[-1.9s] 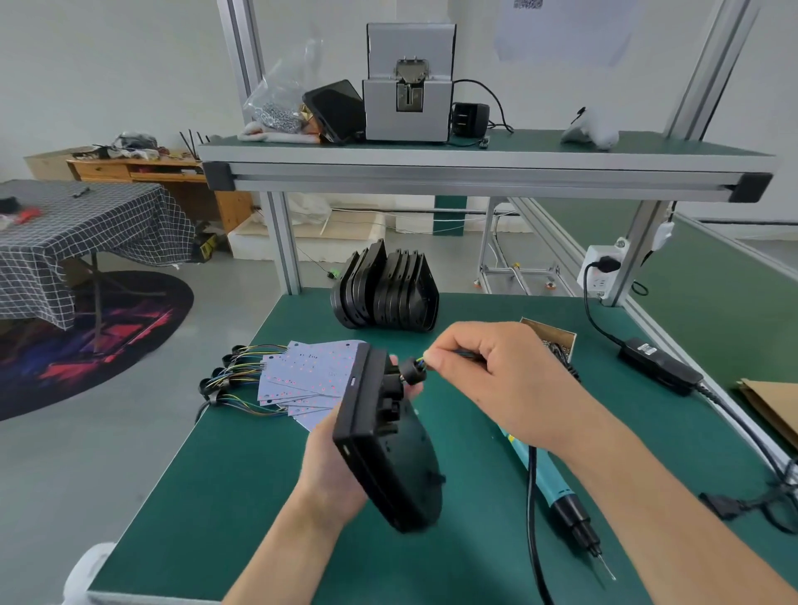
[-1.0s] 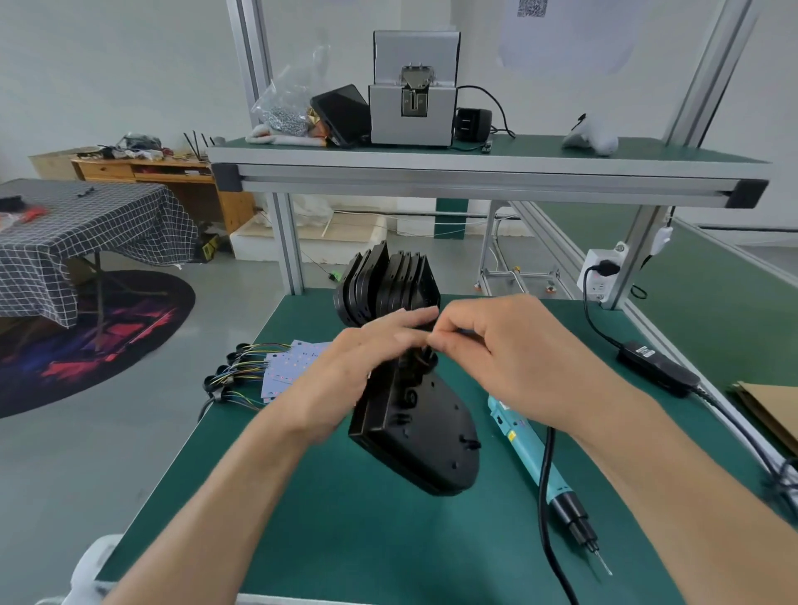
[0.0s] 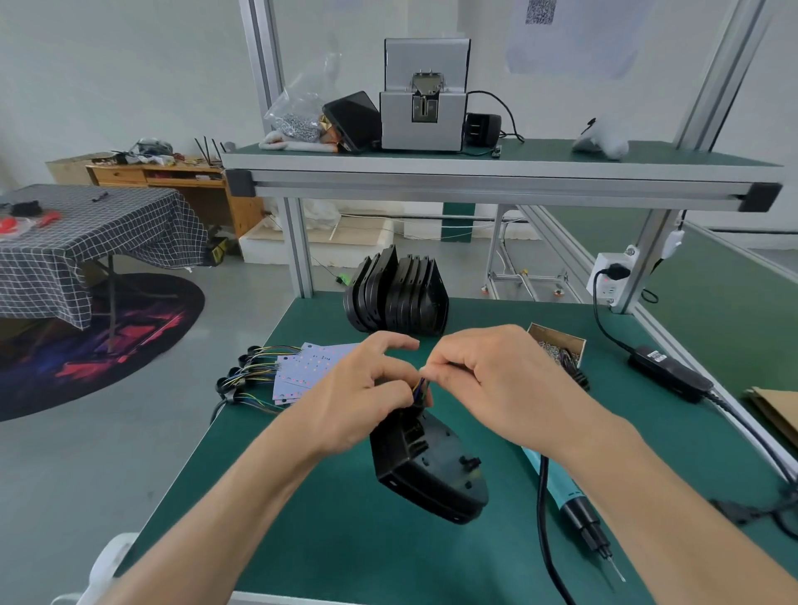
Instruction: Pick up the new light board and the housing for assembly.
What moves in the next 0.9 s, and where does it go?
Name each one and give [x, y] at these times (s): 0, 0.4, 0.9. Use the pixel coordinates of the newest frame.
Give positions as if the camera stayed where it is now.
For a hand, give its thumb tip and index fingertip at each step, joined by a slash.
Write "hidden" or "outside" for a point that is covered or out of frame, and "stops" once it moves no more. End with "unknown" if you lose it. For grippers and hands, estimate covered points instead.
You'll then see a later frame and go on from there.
black housing with light board: [426, 459] [431, 468] [409, 425]
left hand: [407, 396]/[426, 415] [404, 409]/[433, 422] [360, 334]/[380, 304]
right hand: [427, 367]/[445, 387] [425, 376]/[447, 395] [445, 324]/[453, 346]

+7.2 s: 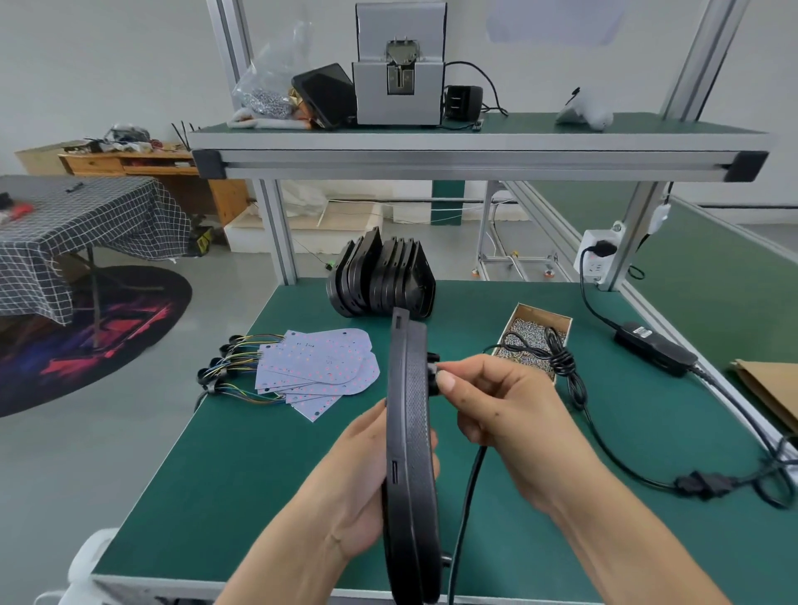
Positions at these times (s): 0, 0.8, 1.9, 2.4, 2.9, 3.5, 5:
black housing with light board: [413, 459] [432, 439] [465, 409] [468, 392] [454, 399] [454, 402] [446, 402]
left hand: [409, 411]/[427, 412] [402, 368]/[396, 375] [458, 416]/[436, 359] [458, 422]/[437, 351] [438, 375]/[445, 409] [450, 393]/[455, 421] [438, 376]/[441, 419]
right hand: [435, 382]/[433, 380] [528, 312]/[458, 343] [485, 386]/[504, 326] [482, 380]/[487, 344] [471, 381]/[461, 342] [472, 398]/[468, 358] [458, 404]/[454, 377]

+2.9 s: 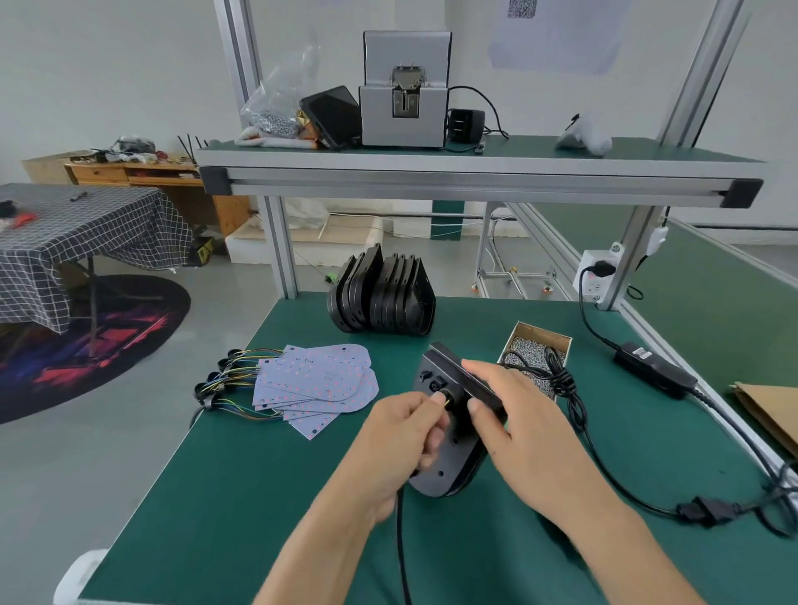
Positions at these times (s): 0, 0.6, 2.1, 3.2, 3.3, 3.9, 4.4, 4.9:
black housing with light board: [454, 420] [454, 423] [446, 423] [442, 430] [441, 429] [403, 418] [453, 417] [427, 444]
left hand: [438, 395]/[444, 430] [449, 414]/[455, 442] [438, 396]/[440, 441] [427, 395]/[425, 447] [426, 395]/[425, 444] [363, 374]/[358, 420] [382, 372]/[419, 374] [385, 413]/[368, 441]
right hand: [471, 402]/[461, 362] [472, 419]/[468, 378] [457, 425]/[454, 397] [460, 415]/[443, 371] [461, 419]/[444, 372] [414, 470]/[447, 353] [412, 428]/[490, 370] [414, 446]/[462, 427]

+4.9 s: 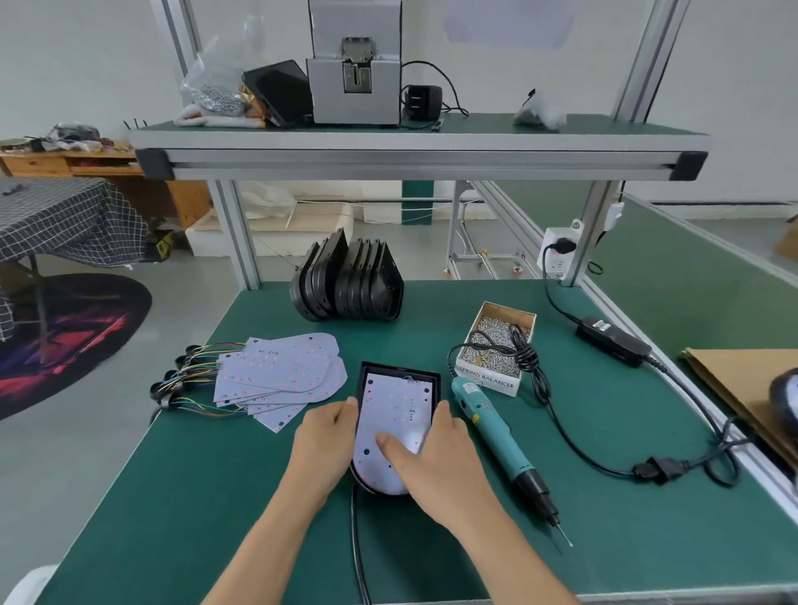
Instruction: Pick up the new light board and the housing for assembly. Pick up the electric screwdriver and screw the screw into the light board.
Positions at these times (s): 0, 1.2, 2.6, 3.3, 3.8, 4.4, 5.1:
teal electric screwdriver: [504, 447] [609, 368] [606, 372] [562, 351] [531, 343] [552, 336] [555, 344]
left hand: [352, 400]/[336, 429] [481, 348]/[482, 352] [493, 327]/[490, 341] [429, 405]/[441, 411] [435, 410]/[449, 408] [436, 411]/[443, 411] [437, 419]/[443, 424]
right hand: [381, 431]/[431, 409] [573, 384]/[569, 382] [589, 372]/[566, 366] [560, 332]/[537, 324] [530, 326]/[514, 319] [537, 319]/[527, 313] [538, 332]/[529, 325]

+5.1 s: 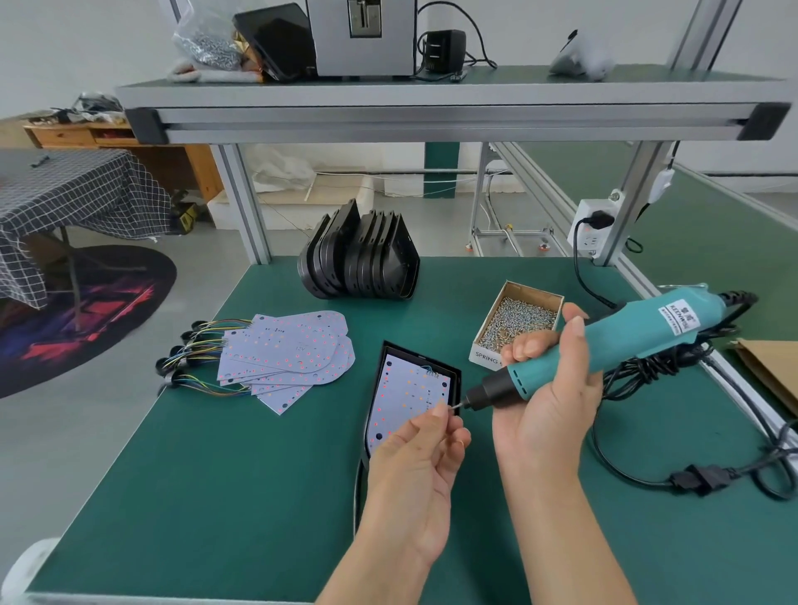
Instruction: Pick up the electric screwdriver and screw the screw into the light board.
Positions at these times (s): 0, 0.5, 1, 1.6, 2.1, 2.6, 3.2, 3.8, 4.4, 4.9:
teal electric screwdriver: [596, 347] [589, 340] [601, 356] [598, 345] [567, 331] [559, 331] [553, 333] [547, 329] [548, 333] [550, 335]
small silver screw: [450, 408] [451, 413] [460, 413] [459, 390] [449, 390] stops
left hand: [446, 412]/[453, 418] [443, 418]/[453, 426] [450, 415]/[460, 425] [423, 408]/[426, 436] [403, 391]/[363, 415] [394, 411]/[382, 418] stops
right hand: [567, 320]/[557, 311] [571, 322]/[541, 292] [571, 326]/[565, 329] [572, 313]/[571, 320] [528, 310]/[531, 319] [520, 310]/[523, 321] [516, 312]/[517, 321] [509, 312]/[512, 317] stops

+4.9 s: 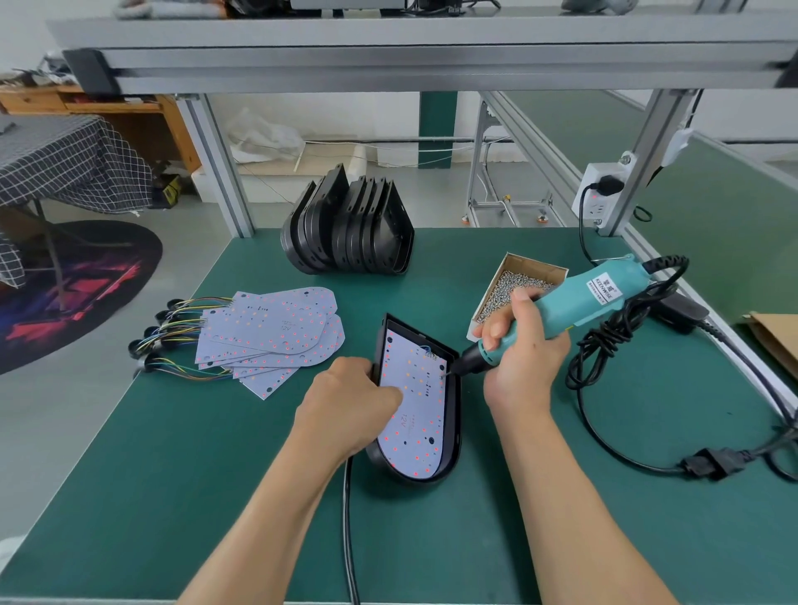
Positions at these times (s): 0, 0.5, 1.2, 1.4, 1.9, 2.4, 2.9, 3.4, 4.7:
teal electric screwdriver: [557, 312] [587, 302] [593, 318] [595, 316] [581, 316] [585, 310] [586, 310] [586, 310] [580, 314]
left hand: [385, 395]/[373, 399] [391, 392]/[369, 403] [367, 330]/[384, 333] [401, 328]/[406, 352] [398, 335]/[415, 363] [411, 349]/[429, 363] [411, 350]/[418, 358] [412, 350]/[422, 360] [409, 349]/[426, 363]
right hand: [514, 294]/[517, 299] [544, 278]/[534, 261] [587, 282]/[568, 280] [597, 275]/[576, 274] [575, 276]/[559, 279] [579, 269]/[561, 276] [579, 270]/[561, 277] [577, 270]/[560, 276] [569, 276]/[551, 281]

